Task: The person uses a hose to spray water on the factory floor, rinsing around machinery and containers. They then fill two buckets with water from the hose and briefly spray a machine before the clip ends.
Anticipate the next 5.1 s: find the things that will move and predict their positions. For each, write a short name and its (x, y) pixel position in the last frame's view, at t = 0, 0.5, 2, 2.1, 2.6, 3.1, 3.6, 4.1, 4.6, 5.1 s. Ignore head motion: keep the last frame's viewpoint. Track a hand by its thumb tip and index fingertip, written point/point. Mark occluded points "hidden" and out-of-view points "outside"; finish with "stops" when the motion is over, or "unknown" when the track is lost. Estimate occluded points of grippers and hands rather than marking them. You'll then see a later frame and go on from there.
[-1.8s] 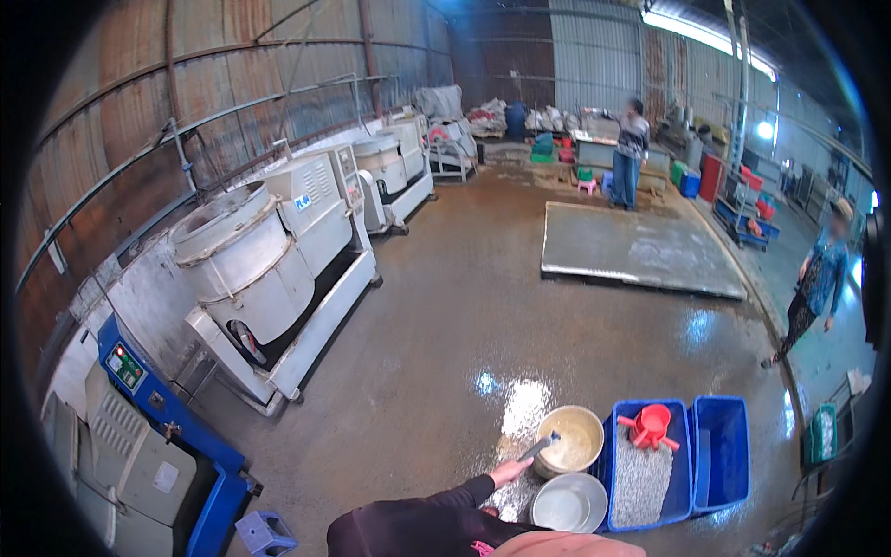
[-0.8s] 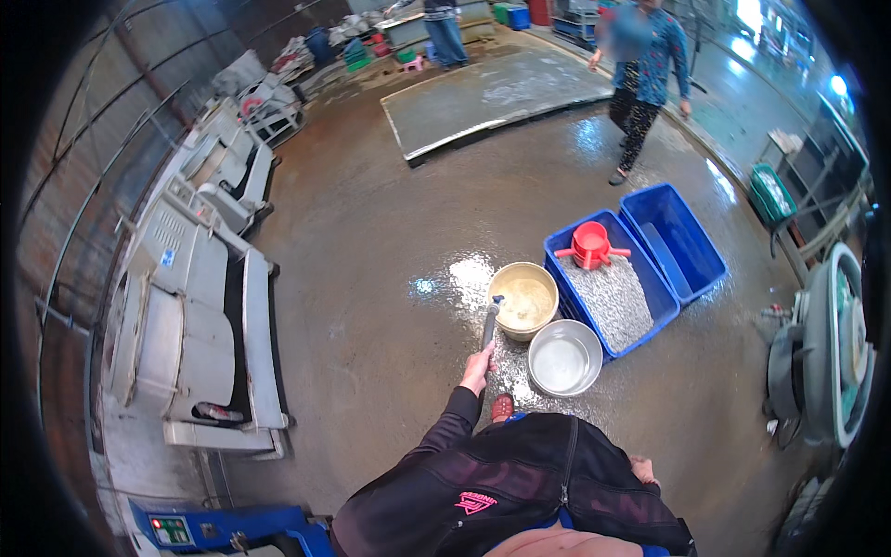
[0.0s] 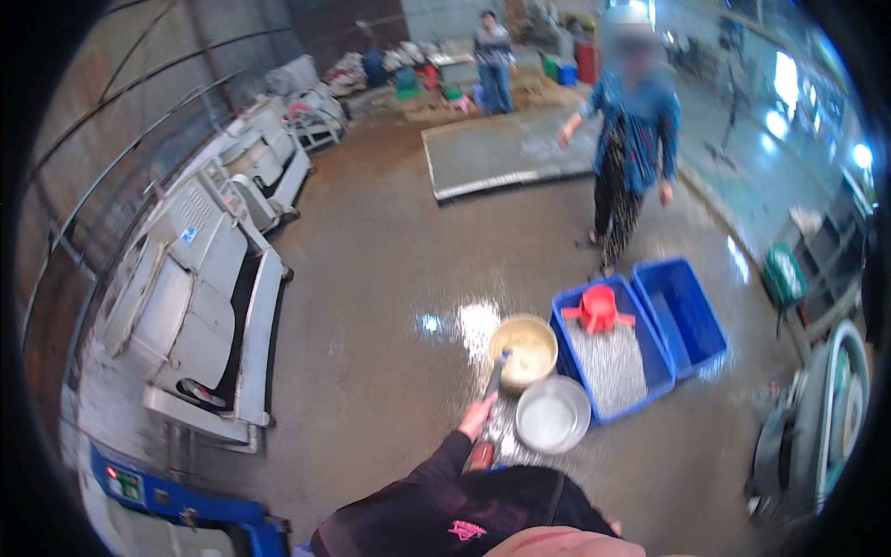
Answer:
grey water hose with blue valve: (494, 379) (485, 376) (480, 359) (479, 359) (487, 363) (492, 358) (492, 356) (486, 355) (482, 361) (488, 365)
left hand: (496, 395)/(491, 410) (485, 396)/(481, 409) (478, 375)/(476, 389) (477, 375)/(476, 389) (481, 378)/(479, 391) (488, 372)/(488, 380) (488, 371)/(486, 382) (477, 368)/(479, 383) (474, 374)/(477, 389) (478, 379)/(478, 394)
right hand: (595, 525)/(597, 518) (557, 382)/(544, 360) (588, 507)/(588, 499) (579, 528)/(583, 524) (592, 507)/(590, 503) (585, 529)/(584, 525) (584, 535)/(583, 529) (585, 531)/(584, 525) (593, 512)/(590, 510) (581, 536)/(579, 530)

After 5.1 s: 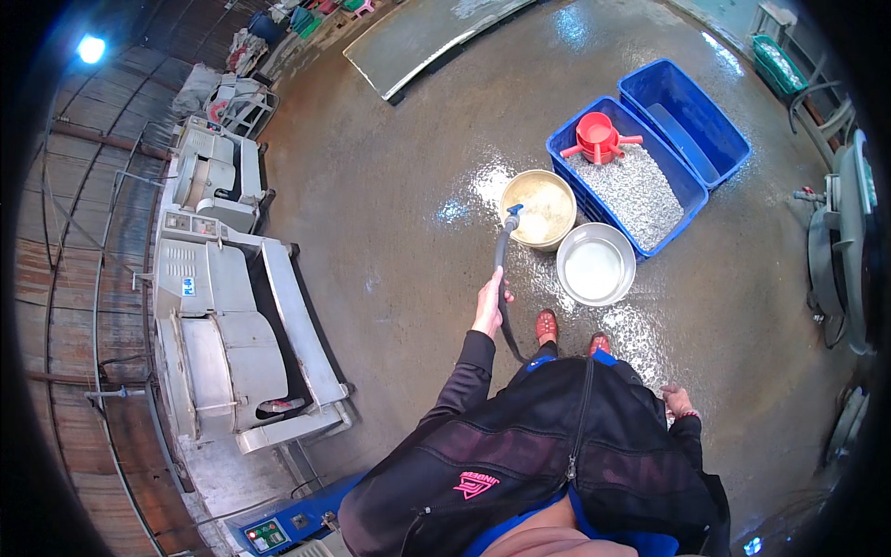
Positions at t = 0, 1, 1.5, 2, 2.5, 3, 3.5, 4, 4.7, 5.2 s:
grey water hose with blue valve: (501, 248) (501, 253) (495, 261) (500, 252) (490, 259) (497, 259) (503, 265) (512, 264) (511, 258) (510, 256)
left hand: (497, 268)/(505, 283) (499, 269)/(512, 278) (493, 274)/(508, 291) (506, 270)/(519, 275) (488, 276)/(500, 285) (489, 276)/(499, 289) (499, 285)/(509, 295) (508, 282)/(519, 295) (506, 276)/(517, 289) (506, 275)/(517, 287)
right hand: (665, 395)/(662, 387) (672, 353)/(674, 357) (613, 269)/(600, 245) (441, 387)/(446, 379) (673, 335)/(672, 331) (658, 394)/(655, 392) (670, 381)/(668, 378) (690, 371)/(685, 364) (680, 386)/(676, 381) (673, 387)/(666, 380)

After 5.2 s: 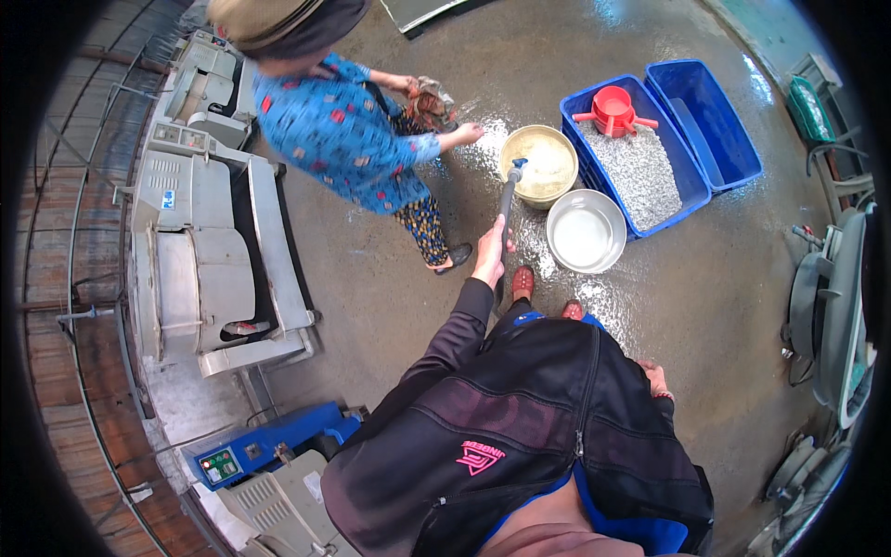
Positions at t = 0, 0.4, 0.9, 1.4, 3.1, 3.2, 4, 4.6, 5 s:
grey water hose with blue valve: (507, 199) (512, 198) (502, 203) (506, 206) (502, 221) (502, 220) (504, 214) stops
left hand: (500, 217)/(509, 232) (506, 215)/(513, 232) (498, 219)/(508, 232) (502, 226)/(509, 235) (493, 237)/(500, 253) (493, 237)/(499, 253) (494, 230)/(501, 246) stops
right hand: (640, 370)/(635, 361) (640, 382)/(637, 370) (652, 346)/(651, 346) (649, 350)/(646, 348) (647, 376)/(641, 366) (647, 376)/(641, 366) (643, 369)/(638, 359) stops

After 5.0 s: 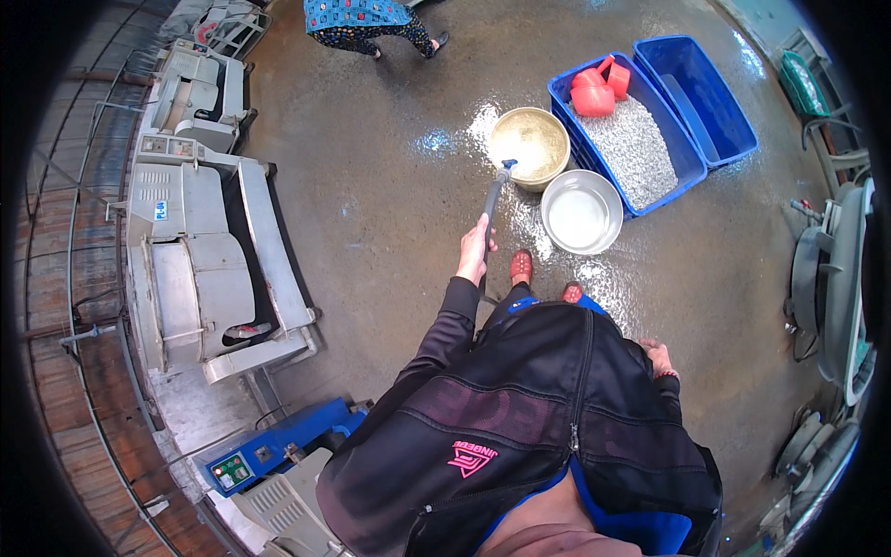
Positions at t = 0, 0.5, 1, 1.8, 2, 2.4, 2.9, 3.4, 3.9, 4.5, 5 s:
grey water hose with blue valve: (493, 196) (492, 196) (488, 198) (487, 199) (489, 198) (495, 198) (493, 197) (487, 199) (491, 199) (502, 208) (544, 238)
left hand: (484, 216)/(492, 231) (483, 217)/(491, 232) (480, 218)/(490, 234) (478, 218)/(487, 234) (480, 219)/(490, 234) (487, 219)/(496, 234) (484, 217)/(494, 233) (479, 218)/(489, 233) (483, 219)/(491, 234) (491, 228)/(497, 243) (528, 250)/(525, 268)

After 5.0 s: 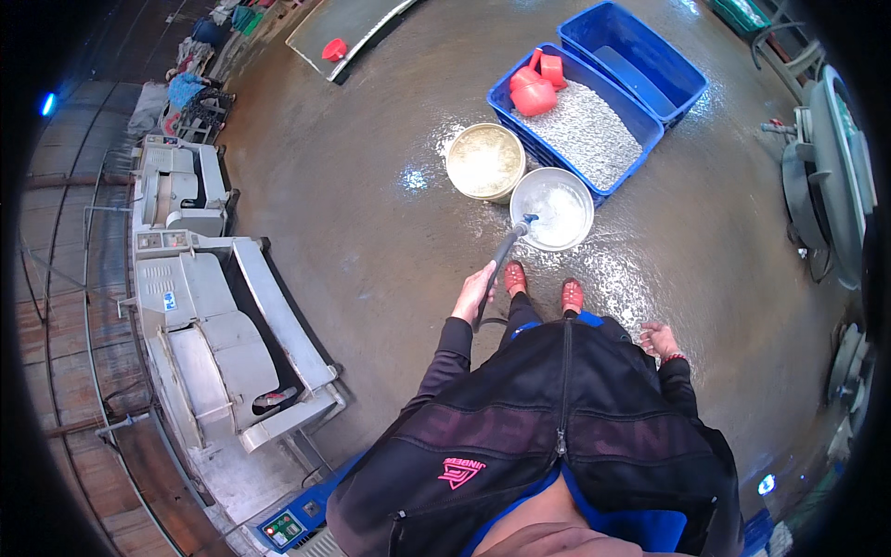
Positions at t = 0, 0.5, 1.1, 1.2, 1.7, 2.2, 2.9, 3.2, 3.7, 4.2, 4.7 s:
grey water hose with blue valve: (505, 246) (533, 251) (531, 270) (529, 268) (499, 278) (494, 280) (494, 280) (493, 280) (502, 281) stops
left hand: (492, 262)/(495, 280) (523, 269)/(526, 288) (528, 281)/(529, 299) (525, 280)/(527, 298) (495, 290)/(499, 308) (490, 292)/(495, 310) (488, 291)/(493, 311) (489, 293)/(491, 313) (496, 292)/(499, 312) stops
right hand: (652, 336)/(643, 327) (659, 363)/(653, 357) (670, 331)/(664, 325) (671, 325)/(665, 319) (652, 304)/(645, 298) (647, 317)/(641, 312) (649, 330)/(646, 325) stops

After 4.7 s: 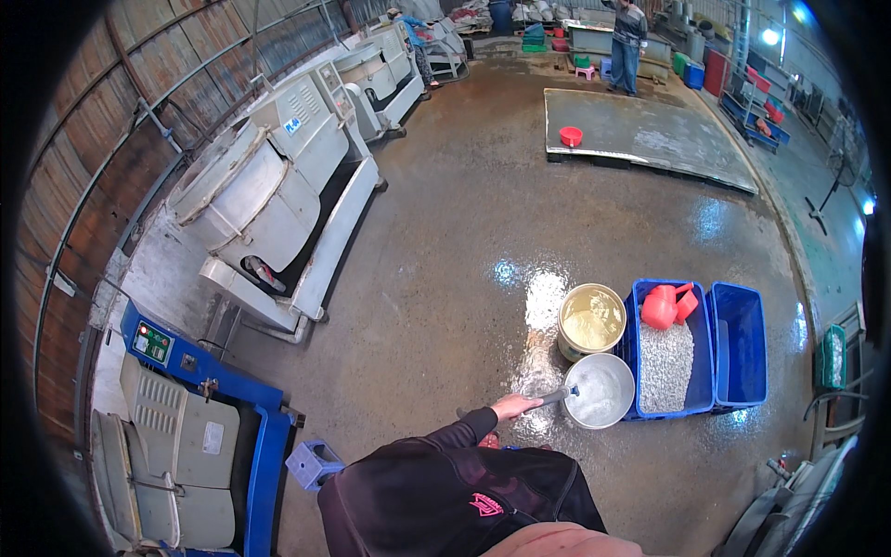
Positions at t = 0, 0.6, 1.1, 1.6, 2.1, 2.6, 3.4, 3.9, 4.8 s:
grey water hose with blue valve: (550, 398) (552, 400) (554, 400) (556, 410) (563, 414) (577, 419) (555, 398) (551, 380) (563, 399)
left hand: (541, 402)/(526, 415) (535, 405)/(523, 416) (539, 405)/(522, 418) (538, 428)/(528, 427) (548, 431)/(538, 432) (558, 427)/(545, 436) (532, 420)/(528, 417) (534, 396)/(528, 396) (541, 405)/(532, 413)
right hand: (579, 524)/(575, 527) (581, 527)/(575, 524) (571, 536)/(569, 527) (577, 534)/(575, 524) (578, 545)/(576, 535) (577, 547)/(575, 538) (573, 522)/(574, 513) (554, 519)/(557, 510) (574, 519)/(575, 510)

